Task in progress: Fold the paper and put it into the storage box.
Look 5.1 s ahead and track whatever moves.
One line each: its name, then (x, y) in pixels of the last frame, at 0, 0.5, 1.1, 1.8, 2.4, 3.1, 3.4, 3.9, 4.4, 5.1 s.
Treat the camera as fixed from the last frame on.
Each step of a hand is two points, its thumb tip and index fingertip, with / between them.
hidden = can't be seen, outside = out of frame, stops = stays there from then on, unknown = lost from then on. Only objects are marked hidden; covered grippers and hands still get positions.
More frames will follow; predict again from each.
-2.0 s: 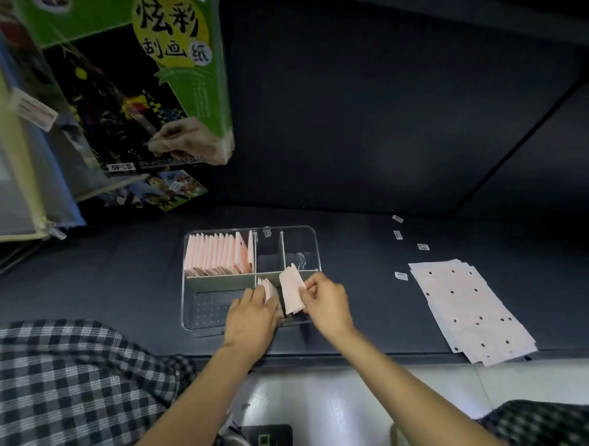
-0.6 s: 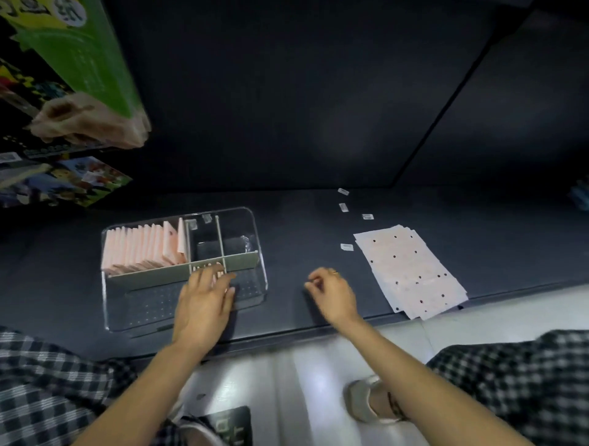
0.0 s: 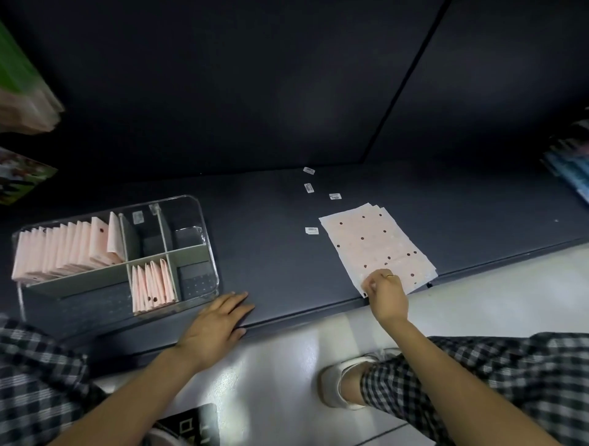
pink dotted paper bag: (377, 248) (376, 250) (281, 287) (283, 286) (281, 286) (286, 268) (284, 269) (278, 268) (281, 270) (289, 279)
left hand: (247, 323)/(256, 296) (251, 320)/(259, 292) (258, 305)/(246, 320) (273, 328)/(272, 292) (270, 334)/(282, 304) (271, 290)/(252, 253) (283, 303)/(276, 264) (286, 307)/(286, 275) (286, 305)/(284, 276) (274, 292)/(273, 293)
right hand: (377, 289)/(368, 291) (364, 278)/(360, 279) (278, 303)/(279, 303) (315, 284)/(326, 294) (306, 324)/(301, 303) (315, 268)/(316, 269) (310, 260)/(313, 265) (298, 283)/(301, 271) (323, 285)/(320, 283) (294, 294)/(296, 296)

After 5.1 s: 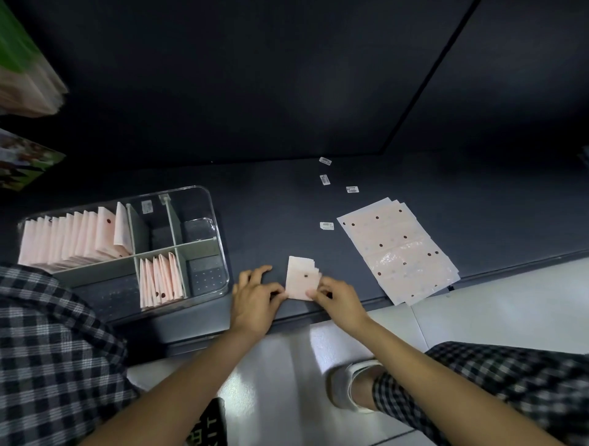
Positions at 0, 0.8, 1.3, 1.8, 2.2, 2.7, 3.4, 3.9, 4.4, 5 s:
pink dotted paper bag: (303, 279) (303, 275) (299, 281) (304, 293) (246, 257) (196, 266) stops
pink dotted paper bag: (399, 250) (399, 250) (399, 250) (399, 250) (399, 250) (399, 250) (399, 250) (398, 248) (399, 248) (297, 294)
left hand: (286, 290)/(284, 290) (306, 324)/(303, 281) (307, 332)/(311, 288) (282, 332)/(285, 300) (209, 280)/(205, 277) (171, 294)/(176, 277) (179, 294)/(184, 272) (242, 303)/(248, 292) (267, 323)/(276, 306) (285, 319)/(288, 307)
right hand: (307, 294)/(309, 295) (308, 274)/(314, 283) (301, 264)/(289, 254) (311, 283)/(313, 283) (256, 263)/(260, 264) (199, 270)/(203, 270) (210, 277)/(206, 271) (389, 298)/(395, 285) (398, 281)/(393, 287) (284, 311)/(287, 307)

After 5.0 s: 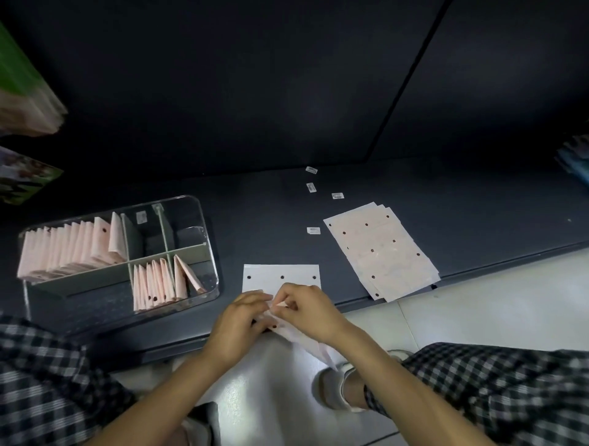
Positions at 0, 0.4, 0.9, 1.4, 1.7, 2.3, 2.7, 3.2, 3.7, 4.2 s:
pink dotted paper bag: (283, 294) (277, 291) (282, 289) (281, 289) (280, 290) (280, 284) (282, 274) stops
left hand: (272, 318)/(275, 307) (247, 294)/(249, 282) (263, 363)/(263, 322) (263, 344)/(272, 308) (265, 336)/(268, 315) (253, 311)/(252, 304) (247, 279)/(244, 270) (287, 311)/(278, 274) (287, 319)/(284, 279) (285, 317)/(284, 281)
right hand: (270, 309)/(273, 306) (313, 291)/(318, 295) (316, 283)/(317, 289) (283, 338)/(278, 314) (314, 321)/(314, 307) (315, 293)/(314, 293) (310, 267)/(320, 274) (309, 260)/(323, 268) (286, 302)/(278, 282) (335, 300)/(322, 286)

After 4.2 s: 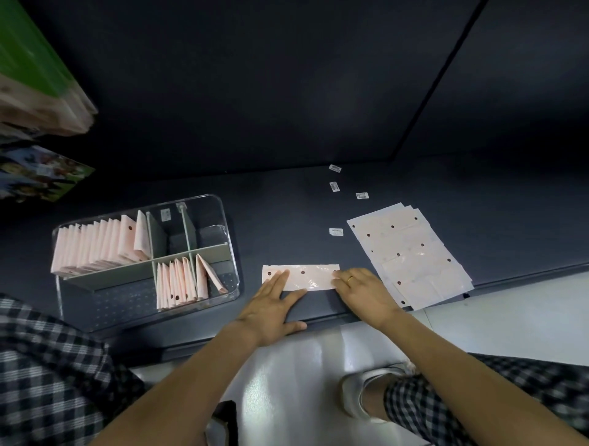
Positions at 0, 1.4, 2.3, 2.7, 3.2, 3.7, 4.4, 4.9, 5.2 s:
pink dotted paper bag: (301, 277) (290, 289) (294, 307) (280, 276) (216, 259) (203, 264) (220, 270) stops
pink dotted paper bag: (410, 256) (410, 256) (410, 256) (410, 256) (410, 256) (410, 256) (407, 255) (402, 252) (387, 261)
left hand: (305, 321)/(305, 283) (303, 333)/(297, 294) (270, 358)/(290, 318) (232, 307)/(228, 280) (215, 303)/(209, 287) (205, 283)/(214, 268) (280, 316)/(280, 323) (283, 317)/(295, 300) (291, 314)/(304, 294)
right hand: (357, 305)/(344, 290) (304, 298)/(304, 297) (299, 289)/(292, 288) (291, 277)/(289, 272) (219, 262)/(226, 254) (213, 278)/(214, 283) (414, 301)/(412, 294) (392, 288)/(388, 288) (359, 290)/(350, 290)

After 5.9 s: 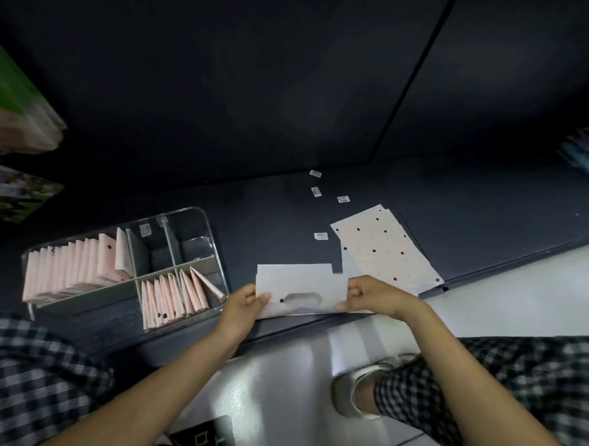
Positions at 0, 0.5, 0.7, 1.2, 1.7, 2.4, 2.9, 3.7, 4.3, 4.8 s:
pink dotted paper bag: (301, 290) (297, 286) (297, 287) (295, 286) (296, 286) (299, 273) (296, 273) (297, 273) (303, 285) (305, 279)
left hand: (267, 294)/(271, 293) (289, 322)/(292, 290) (285, 335)/(287, 299) (285, 334)/(291, 305) (292, 321)/(287, 308) (298, 301)/(299, 266) (302, 314)/(302, 276) (300, 309)/(300, 278) (284, 302)/(289, 296) (296, 294)/(291, 280)
right hand: (335, 310)/(340, 305) (330, 286)/(339, 295) (328, 286)/(336, 292) (307, 328)/(308, 317) (344, 320)/(335, 314) (324, 260)/(327, 262) (316, 261)/(314, 250) (342, 290)/(333, 279) (312, 302)/(309, 296) (314, 295)/(322, 303)

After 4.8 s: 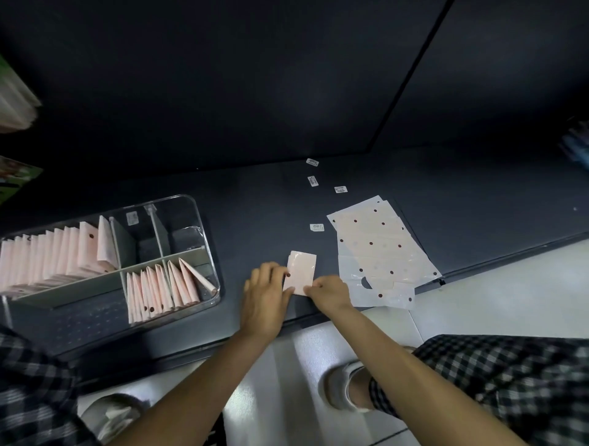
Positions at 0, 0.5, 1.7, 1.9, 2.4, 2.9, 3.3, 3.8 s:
pink dotted paper bag: (300, 272) (298, 273) (272, 276) (234, 261) (190, 276) (171, 274) (180, 287) (195, 273)
left hand: (290, 288)/(286, 272) (312, 329)/(307, 284) (228, 302)/(207, 279) (231, 309)/(215, 282) (206, 300)/(192, 283) (189, 311)/(179, 306) (196, 304)/(181, 267) (211, 301)/(207, 281)
right hand: (309, 288)/(317, 297) (313, 264)/(308, 262) (273, 268)/(286, 267) (236, 256)/(253, 257) (200, 263)/(202, 259) (185, 271)/(190, 291) (196, 278)/(191, 298) (354, 313)/(357, 274)

